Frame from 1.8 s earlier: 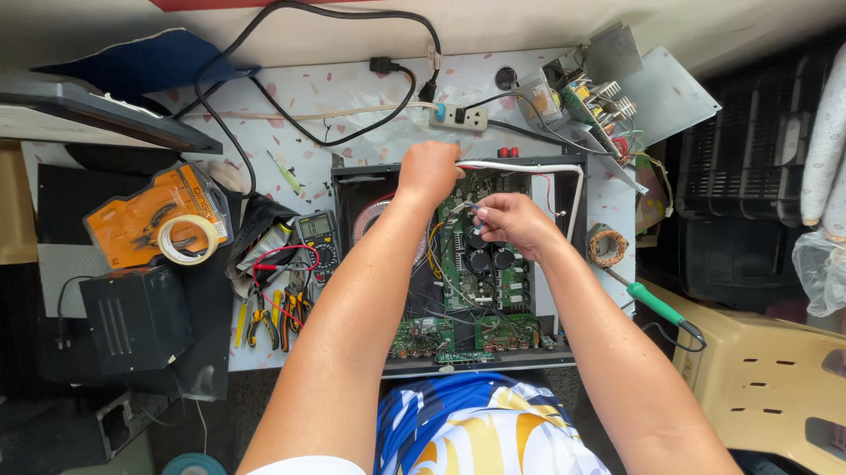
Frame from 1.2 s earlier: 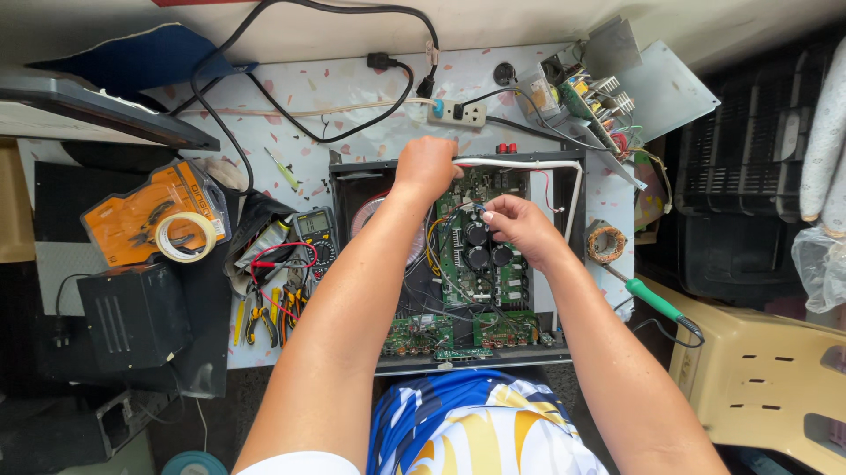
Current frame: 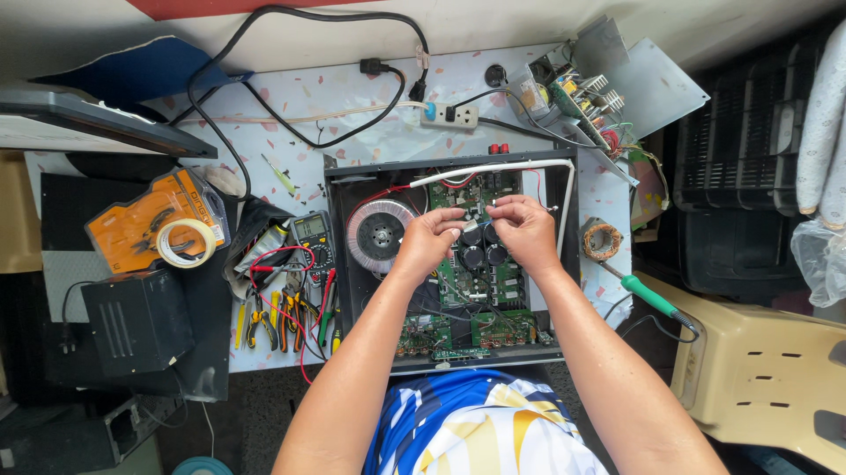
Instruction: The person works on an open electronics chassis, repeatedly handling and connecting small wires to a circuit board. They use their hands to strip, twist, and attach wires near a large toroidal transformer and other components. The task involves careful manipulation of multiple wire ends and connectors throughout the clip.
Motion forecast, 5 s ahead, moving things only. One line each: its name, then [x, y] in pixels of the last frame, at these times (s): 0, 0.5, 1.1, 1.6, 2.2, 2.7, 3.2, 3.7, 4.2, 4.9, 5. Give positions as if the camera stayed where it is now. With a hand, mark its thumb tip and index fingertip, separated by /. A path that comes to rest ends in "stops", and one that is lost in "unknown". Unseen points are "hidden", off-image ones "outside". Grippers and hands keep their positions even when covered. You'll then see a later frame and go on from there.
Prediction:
yellow and black wire bundle with connector: hidden hidden [426, 260] [428, 226] [428, 226] hidden hidden hidden hidden hidden hidden
thin multicolored wire bundle with white connector: [473, 216] [463, 221] [442, 219] [447, 219] [448, 227] [449, 230] [453, 230] [451, 226] [439, 216] stops
left hand: [458, 234]/[465, 210] [443, 236]/[445, 217] [421, 234]/[420, 215] [443, 257]/[443, 238] [448, 266]/[447, 247] [434, 257]/[435, 217] [432, 245]/[430, 211] [436, 247]/[429, 214] [426, 232]/[423, 211] [426, 230]/[432, 218] [425, 230]/[431, 218]
right hand: [497, 218]/[492, 210] [477, 219]/[468, 220] [453, 226]/[448, 220] [465, 222]/[459, 219] [465, 230]/[461, 229] [464, 233]/[461, 232] [466, 225]/[465, 220] [464, 221]/[468, 216] [455, 221]/[451, 212] stops

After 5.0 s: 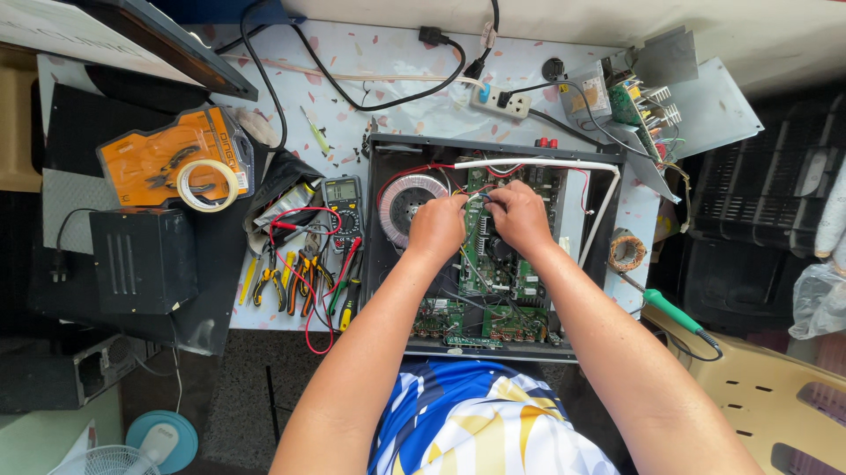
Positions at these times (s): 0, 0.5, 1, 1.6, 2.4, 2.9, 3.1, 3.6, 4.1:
yellow and black wire bundle with connector: hidden hidden hidden [460, 200] [454, 206] [459, 209] [467, 208] [484, 232] [489, 235]
left hand: [461, 212]/[467, 201] [457, 214]/[466, 198] [458, 215]/[467, 200] [462, 225]/[464, 211] [464, 239]/[468, 218] [440, 228]/[449, 212] [441, 225]/[445, 211] [460, 235]/[468, 214] [460, 247]/[454, 214]
right hand: [489, 206]/[487, 201] [486, 208]/[486, 201] [482, 208]/[487, 207] [480, 207]/[484, 207] [464, 195]/[459, 191] [473, 196]/[472, 192] [489, 191]/[487, 188] [513, 222]/[502, 216] [515, 225]/[508, 222]

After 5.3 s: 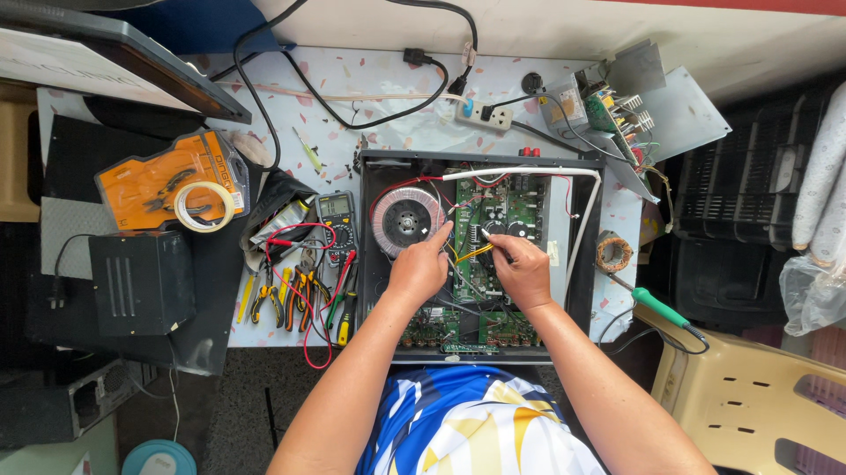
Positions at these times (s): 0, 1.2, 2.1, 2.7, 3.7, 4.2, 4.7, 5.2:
yellow and black wire bundle with connector: [473, 253] [469, 241] [461, 252] [477, 234] [483, 233] [484, 241] [481, 238] [469, 244]
left hand: [444, 258]/[451, 225] [454, 256]/[456, 251] [447, 263]/[450, 256] [467, 257]/[469, 243] [458, 242]/[462, 242] [461, 252]/[455, 256] [464, 248]/[463, 247] [476, 260]/[475, 245]
right hand: [496, 245]/[489, 242] [488, 234]/[483, 232] [478, 255]/[471, 251] [490, 220]/[479, 217] [506, 217]/[496, 217] [500, 225]/[490, 226] [491, 220]/[481, 219] [478, 218]/[471, 221]

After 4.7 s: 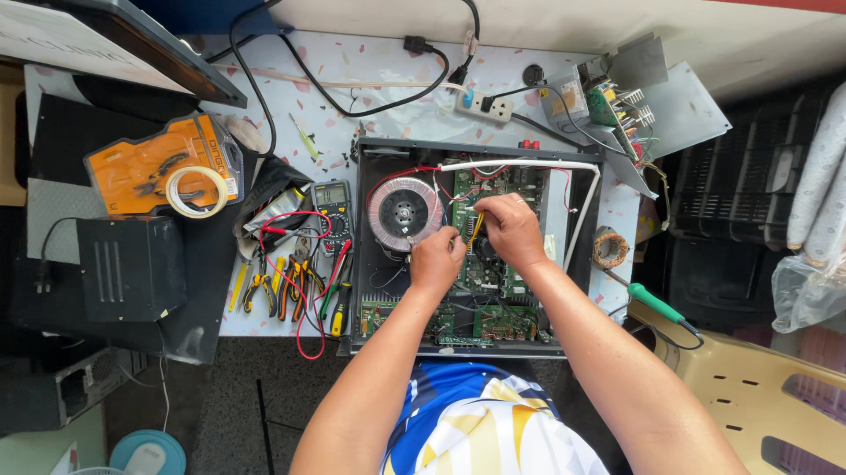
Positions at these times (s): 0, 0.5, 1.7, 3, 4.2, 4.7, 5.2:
yellow and black wire bundle with connector: [476, 228] [464, 235] [471, 243] [454, 233] stops
left hand: [458, 239]/[458, 238] [471, 251]/[470, 236] [461, 260]/[459, 249] [473, 256]/[462, 263] [444, 260]/[441, 244] [434, 271]/[441, 251] [434, 268]/[432, 253]
right hand: [486, 210]/[476, 209] [474, 209]/[466, 211] [497, 233]/[485, 232] [471, 210]/[467, 216] [487, 221]/[473, 217] [479, 286]/[469, 272] [481, 275]/[475, 267]

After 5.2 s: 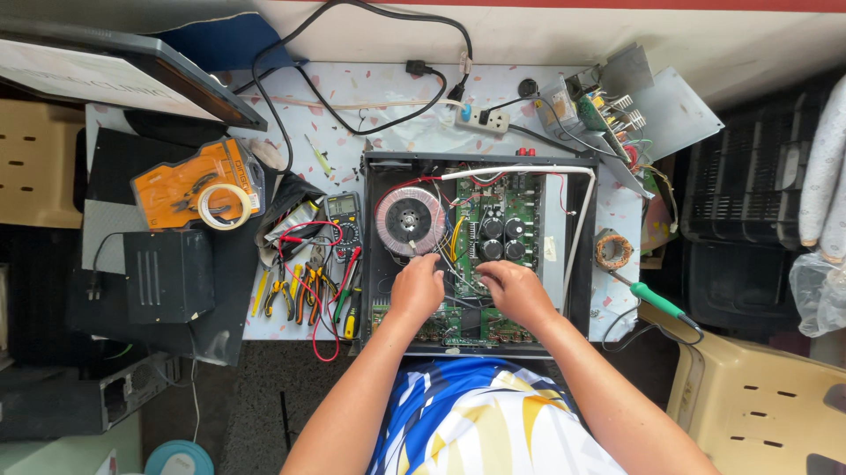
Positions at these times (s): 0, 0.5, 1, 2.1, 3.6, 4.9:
thin gray cable with white connector: [460, 278] [444, 263] [445, 264] [451, 266] [486, 229] [483, 252]
left hand: [439, 273]/[438, 259] [397, 269]/[400, 264] [417, 270]/[411, 268] [458, 271]/[456, 257] [459, 209]/[461, 207] [452, 236]/[463, 225]
right hand: [483, 278]/[478, 270] [469, 293]/[461, 283] [460, 303]/[456, 299] [449, 245]/[451, 246] [500, 239]/[493, 238] [482, 199]/[479, 188]

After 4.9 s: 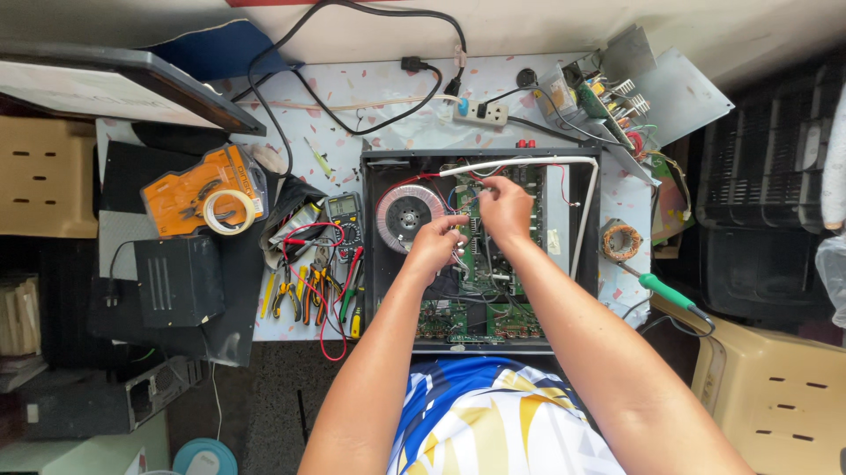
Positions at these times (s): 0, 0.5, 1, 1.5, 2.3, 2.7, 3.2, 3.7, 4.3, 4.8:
thin gray cable with white connector: [486, 247] [486, 246] [478, 209] [521, 258] [496, 281] [497, 280] [501, 274] [513, 269] [518, 256] [517, 258]
left hand: [455, 232]/[466, 221] [453, 237]/[459, 230] [454, 236]/[461, 230] [481, 233]/[487, 228] [494, 226]/[493, 224] [483, 229]/[493, 223] [502, 244]/[500, 239] [500, 238]/[498, 240] [481, 215]/[485, 194] [474, 191]/[477, 168]
right hand: [484, 193]/[481, 183] [477, 196]/[468, 187] [504, 214]/[493, 210] [545, 216]/[539, 209] [495, 263]/[492, 253] [498, 255]/[495, 248] [507, 238]/[505, 235] [522, 225]/[517, 224] [533, 216]/[529, 210] [516, 219]/[512, 208]

